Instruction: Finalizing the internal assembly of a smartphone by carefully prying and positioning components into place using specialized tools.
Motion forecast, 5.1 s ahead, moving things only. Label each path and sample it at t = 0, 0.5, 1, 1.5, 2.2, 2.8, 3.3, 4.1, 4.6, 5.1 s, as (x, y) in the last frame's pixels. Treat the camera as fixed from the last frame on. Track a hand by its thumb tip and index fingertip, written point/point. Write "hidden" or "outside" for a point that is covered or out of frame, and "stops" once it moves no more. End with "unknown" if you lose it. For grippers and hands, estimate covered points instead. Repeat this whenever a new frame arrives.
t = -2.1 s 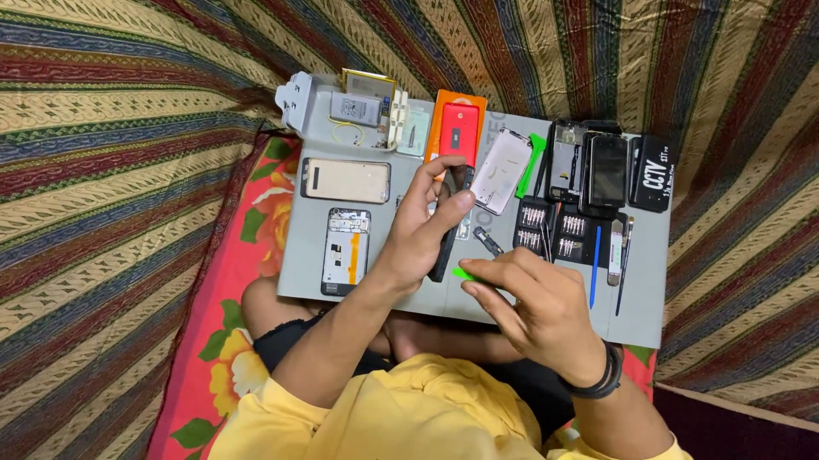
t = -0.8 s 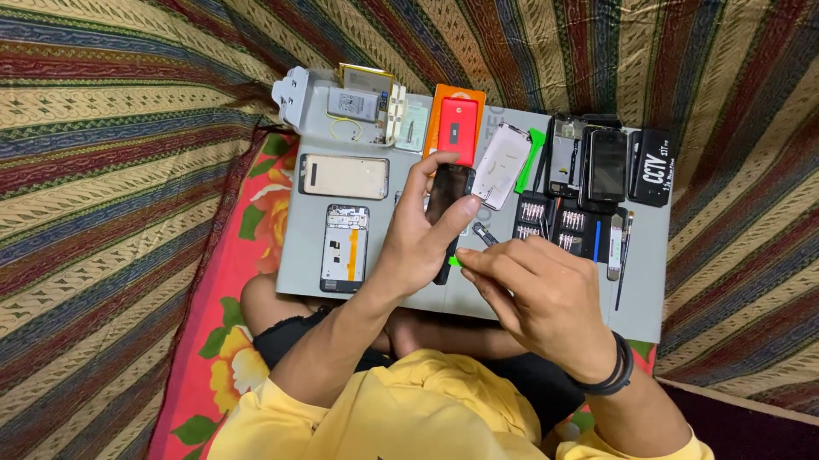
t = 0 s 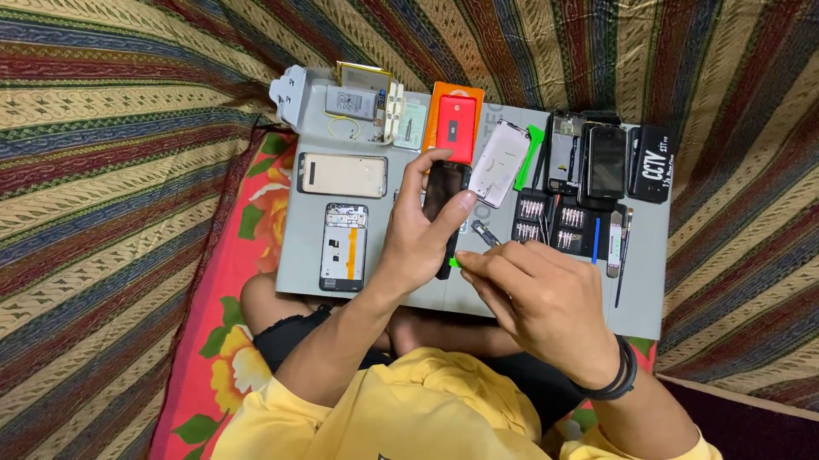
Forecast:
black smartphone: (445, 216) (445, 215) (445, 214) (450, 220) (452, 225) (458, 239) (460, 242) (460, 243) (459, 248) (459, 250)
green plastic pry tool: (486, 268) (487, 266) (487, 266) (493, 259) (498, 260) (512, 248) (510, 249) (514, 253) (517, 245) (520, 247)
left hand: (471, 198)/(450, 153) (471, 193)/(448, 150) (472, 192)/(451, 149) (463, 189)/(457, 153) (466, 200)/(457, 160) (467, 207)/(467, 167) (472, 212)/(469, 167) (474, 258)/(466, 174) (473, 269)/(471, 182) (479, 268)/(466, 185)
right hand: (470, 265)/(467, 267) (470, 259)/(471, 268) (474, 255)/(474, 261) (480, 249)/(474, 248) (486, 250)/(478, 248) (499, 242)/(489, 232) (500, 241)/(488, 234) (502, 255)/(495, 236) (505, 245)/(502, 229) (512, 247)/(503, 231)

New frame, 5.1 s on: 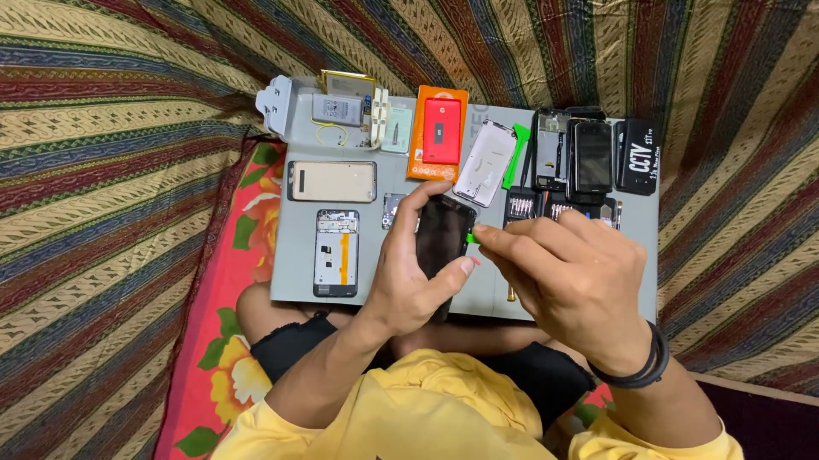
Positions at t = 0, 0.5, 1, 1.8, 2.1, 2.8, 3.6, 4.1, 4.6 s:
left hand: (463, 268)/(446, 186) (460, 274)/(450, 193) (462, 275)/(451, 192) (462, 268)/(447, 192) (467, 267)/(446, 195) (464, 271)/(446, 187) (465, 269)/(437, 183) (462, 270)/(429, 190) (464, 267)/(426, 190)
right hand: (495, 246)/(484, 230) (492, 244)/(488, 228) (496, 242)/(490, 228) (502, 239)/(489, 215) (498, 246)/(488, 225) (481, 260)/(483, 247) (482, 257)/(482, 243) (485, 263)/(484, 249) (491, 259)/(486, 244)

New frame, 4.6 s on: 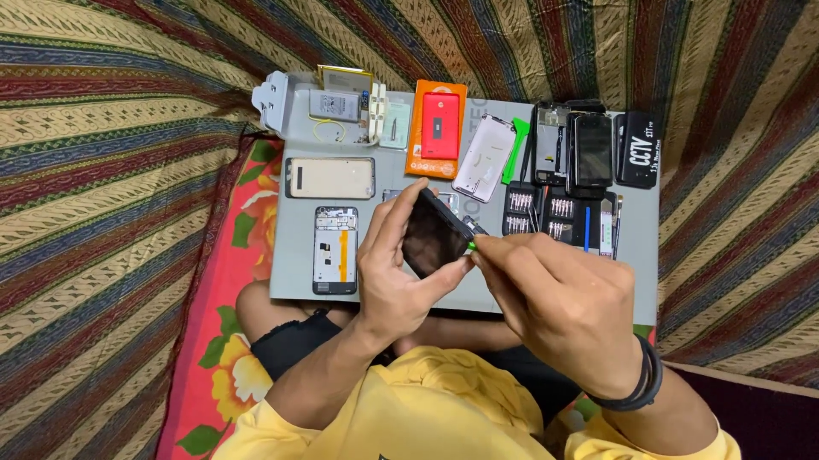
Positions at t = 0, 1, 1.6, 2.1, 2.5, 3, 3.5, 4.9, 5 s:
black smartphone: (435, 239) (436, 237) (434, 239) (436, 240) (439, 255) (442, 257) (436, 238) (442, 230) (442, 230)
green plastic pry tool: (502, 258) (489, 277) (486, 267) (484, 262) (491, 254) (500, 257) (503, 266) (492, 256) (493, 253)
left hand: (464, 263)/(425, 186) (452, 274)/(430, 188) (449, 272)/(433, 186) (444, 269)/(444, 192) (454, 271)/(451, 202) (456, 271)/(452, 203) (435, 222)/(425, 177) (454, 243)/(428, 173) (457, 246)/(427, 174)
right hand: (491, 256)/(486, 240) (472, 275)/(474, 259) (471, 270)/(473, 254) (471, 261)/(472, 249) (479, 257)/(479, 240) (480, 253)/(484, 236) (453, 271)/(457, 245) (449, 263)/(447, 239) (446, 262)/(449, 236)

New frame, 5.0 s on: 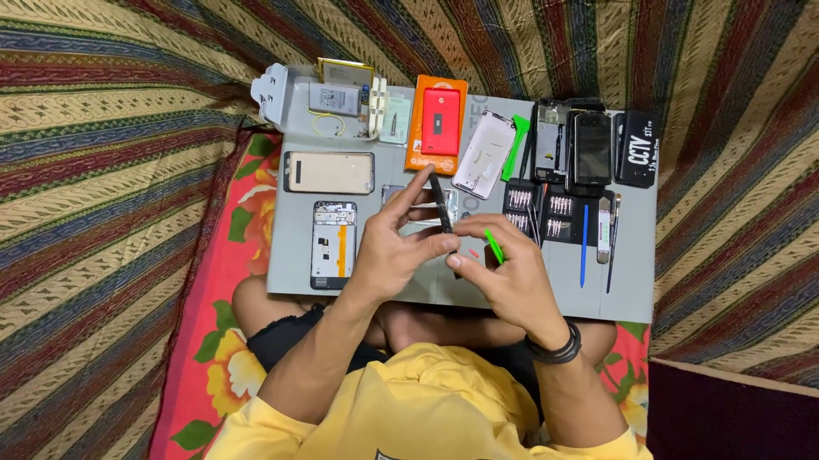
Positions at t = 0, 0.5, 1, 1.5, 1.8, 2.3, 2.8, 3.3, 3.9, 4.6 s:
black smartphone: (445, 226) (451, 232) (457, 236) (435, 221) (443, 230) (451, 235) (447, 242) (458, 249) stops
green plastic pry tool: (496, 250) (499, 251) (511, 246) (500, 271) (501, 270) (501, 253) (527, 259) (561, 272) (546, 268) (544, 267)
left hand: (460, 243)/(431, 170) (465, 254)/(440, 177) (466, 256)/(445, 176) (428, 204)/(416, 168) (425, 200)/(441, 189) (469, 250)/(461, 206) (475, 279)/(449, 199) (478, 279)/(459, 205) stops
right hand: (449, 258)/(452, 232) (456, 264)/(454, 244) (477, 246)/(466, 238) (459, 258)/(465, 237) (446, 270)/(459, 245) (449, 256)/(459, 237) (528, 247)/(522, 233) (518, 274)/(509, 252) (503, 273)/(503, 260) (499, 267)/(499, 258)

